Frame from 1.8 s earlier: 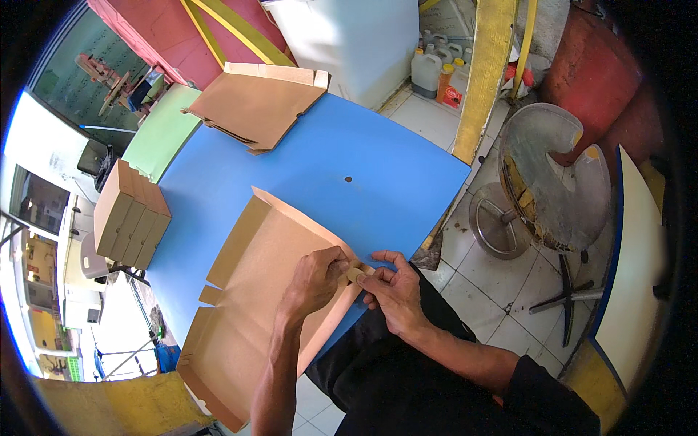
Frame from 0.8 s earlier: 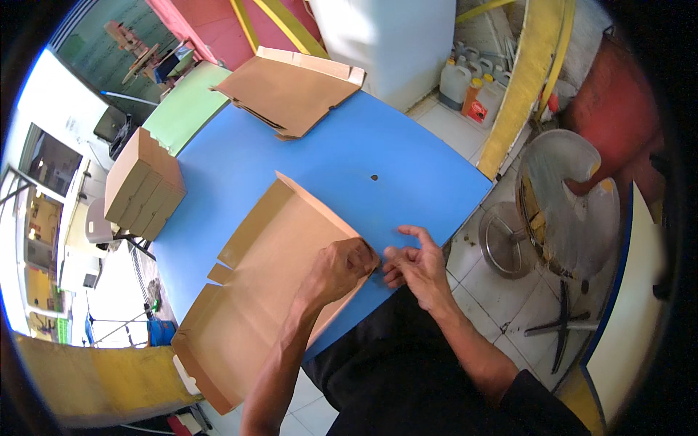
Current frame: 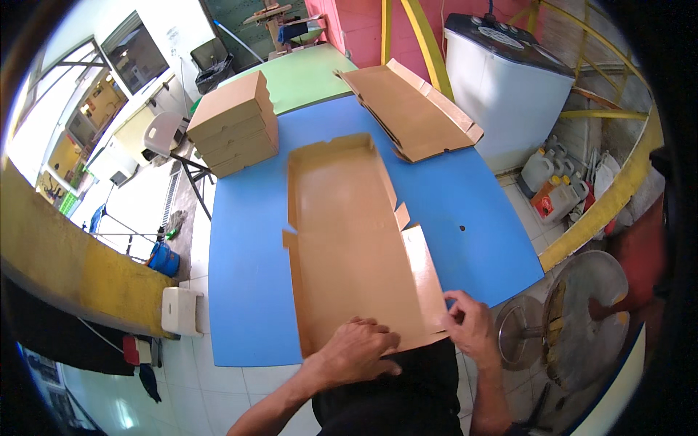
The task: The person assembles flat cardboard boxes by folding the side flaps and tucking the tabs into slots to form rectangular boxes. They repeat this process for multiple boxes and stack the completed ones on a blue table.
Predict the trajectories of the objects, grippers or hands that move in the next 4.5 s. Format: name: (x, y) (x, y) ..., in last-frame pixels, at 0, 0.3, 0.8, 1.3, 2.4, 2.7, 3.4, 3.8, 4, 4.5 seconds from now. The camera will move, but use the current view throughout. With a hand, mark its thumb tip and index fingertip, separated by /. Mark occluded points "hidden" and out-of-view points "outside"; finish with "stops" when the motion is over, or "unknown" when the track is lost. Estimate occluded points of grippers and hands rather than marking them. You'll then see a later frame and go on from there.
brown cardboard box with hinged lid: (351, 240) (340, 230) (338, 226) (339, 227) (330, 229) (346, 265) (353, 286) (351, 286) (348, 286) (351, 300)
left hand: (394, 370)/(388, 348) (401, 351)/(402, 345) (383, 315)/(368, 322) (370, 316)/(362, 321) (380, 321)/(374, 312) (306, 299)/(276, 279) (307, 299)/(302, 296) (299, 286)/(299, 291) (299, 277)/(298, 286) (296, 316)/(292, 315)
right hand: (445, 315)/(446, 299) (407, 320)/(413, 297) (391, 320)/(398, 298) (378, 322)/(386, 299) (373, 316)/(386, 285) (425, 337)/(429, 303) (391, 292)/(398, 280) (396, 255)/(412, 243) (386, 247)/(405, 239) (405, 294)/(405, 273)

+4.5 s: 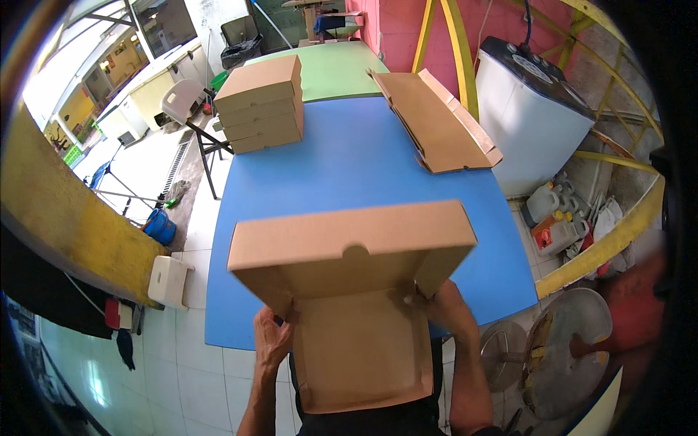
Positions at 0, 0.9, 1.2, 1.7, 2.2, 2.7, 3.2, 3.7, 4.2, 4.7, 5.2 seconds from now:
brown cardboard box with hinged lid: (356, 296) (313, 213) (298, 213) (304, 211) (304, 212) (307, 207) (307, 212) (337, 212) (365, 220) (376, 208) (374, 207)
left hand: (297, 305)/(293, 303) (373, 216)/(370, 217) (364, 224)/(365, 222) (352, 223)/(354, 223) (347, 222)/(352, 222) (354, 224)/(357, 223) (356, 231)/(359, 228) (330, 226)/(323, 209) (319, 227)/(315, 223) (338, 243)/(306, 230) (322, 247)/(304, 235)
right hand: (409, 298)/(412, 278) (363, 224)/(360, 209) (367, 238)/(361, 221) (363, 228)/(366, 217) (361, 228)/(365, 214) (360, 229)/(363, 213) (369, 220)/(372, 210) (398, 245)/(401, 241) (429, 220)/(427, 213) (326, 239)/(328, 241) (332, 245)/(328, 242)

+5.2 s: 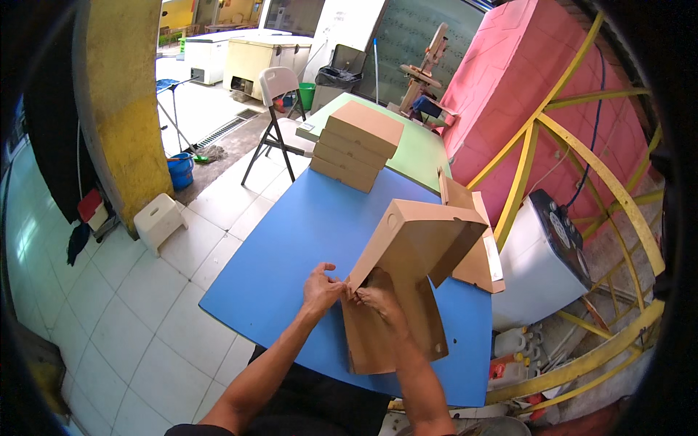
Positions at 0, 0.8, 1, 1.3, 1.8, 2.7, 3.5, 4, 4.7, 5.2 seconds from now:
brown cardboard box with hinged lid: (404, 278) (404, 282) (405, 286) (403, 285) (401, 284) (396, 299) (378, 314) (380, 304) (385, 302) (380, 292)
left hand: (344, 286)/(331, 268) (348, 283)/(340, 274) (349, 283)/(341, 272) (344, 283)/(336, 269) (340, 280)/(332, 264) (350, 289)/(343, 245) (292, 325)/(312, 286) (315, 328)/(311, 295) (318, 321)/(321, 303) (326, 318)/(324, 301)
right hand: (354, 289)/(350, 284) (352, 282)/(351, 279) (353, 284)/(352, 279) (351, 285)/(349, 280) (348, 287)/(345, 282) (422, 308)/(425, 311) (420, 366)/(438, 335) (391, 366)/(415, 342) (386, 365)/(406, 343) (394, 354)/(402, 334)

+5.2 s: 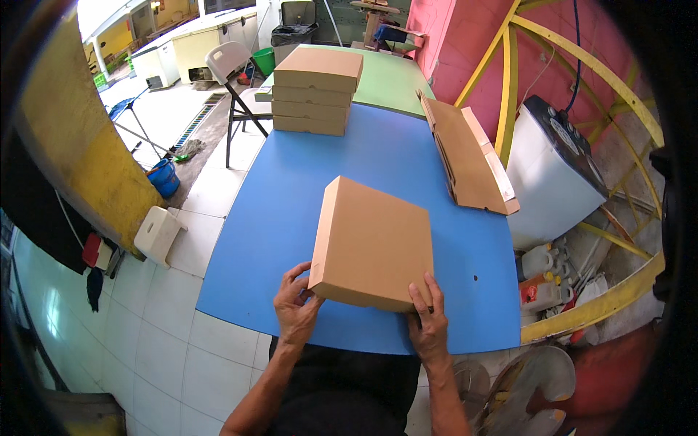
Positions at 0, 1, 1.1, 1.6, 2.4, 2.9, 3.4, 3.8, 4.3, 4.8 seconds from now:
brown cardboard box with hinged lid: (374, 244) (366, 73) (355, 57) (327, 58) (318, 55) stops
flat brown cardboard box blank: (469, 155) (469, 155) (469, 155) (469, 155) (469, 155) (469, 155) (468, 151) (468, 153) (474, 99) (418, 278)
left hand: (323, 287)/(317, 268) (326, 183)/(323, 184) (327, 189)/(326, 187) (327, 192)/(328, 190) (324, 192)/(324, 191) (323, 192)/(323, 191) (324, 192)/(323, 191) (323, 192)/(323, 191) (321, 189)/(321, 187) (248, 167)/(248, 164)
right hand: (409, 307)/(410, 286) (423, 107)/(428, 102) (406, 76)/(411, 74) (365, 62)/(371, 64) (344, 68)/(365, 57) (448, 165)/(452, 171) (452, 168)/(450, 168) (464, 170)/(462, 168) (502, 147)/(500, 140) (507, 311)/(525, 295)

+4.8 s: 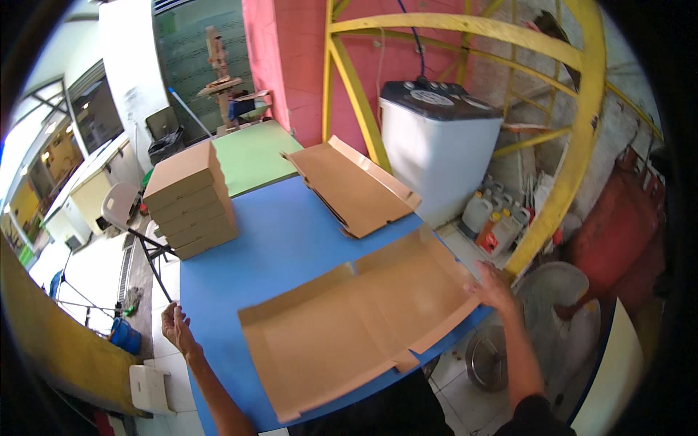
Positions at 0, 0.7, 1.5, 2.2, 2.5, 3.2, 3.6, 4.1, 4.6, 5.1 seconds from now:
flat brown cardboard box blank: (365, 316) (341, 315) (296, 409) (362, 429) (373, 425) (286, 428) (305, 401) outside (286, 396) (282, 378)
left hand: (177, 306)/(177, 304) (270, 277)/(241, 221) (222, 342)/(196, 299) (208, 322)/(202, 284) (185, 326)/(183, 330) (118, 311)/(124, 325) (167, 350)/(163, 309) (130, 286)/(144, 300) (145, 289)/(161, 301) (123, 304)/(154, 289)
right hand: (464, 286)/(472, 262) (402, 209)/(408, 206) (374, 233)/(356, 205) (248, 311)/(240, 293) (242, 320)/(223, 305) (375, 258)/(363, 201) (365, 195)/(373, 196) (464, 225)/(389, 235) (329, 218)/(319, 200) (324, 214)/(317, 206)

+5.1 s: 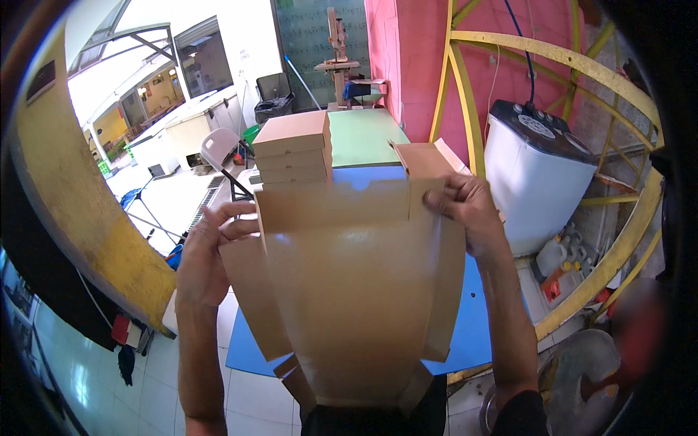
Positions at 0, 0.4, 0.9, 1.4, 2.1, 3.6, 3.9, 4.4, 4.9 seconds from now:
flat brown cardboard box blank: (351, 305) (361, 303) (353, 305) (347, 308) (355, 276) (358, 304) (367, 315) (371, 323) (372, 319)
left hand: (223, 212)/(256, 211) (257, 243)/(280, 230) (253, 229)/(276, 224) (250, 232)/(273, 225) (294, 256)/(311, 258) (308, 277)/(321, 284) (314, 302)/(328, 315) (318, 331)/(329, 344) (326, 353)/(335, 360)
right hand: (424, 194)/(420, 187) (422, 175)/(417, 168) (436, 219)/(414, 220) (415, 227)/(404, 233) (419, 216)/(409, 222) (404, 274)/(398, 282) (409, 281)/(405, 290) (422, 319)/(411, 327) (422, 338)/(415, 346)

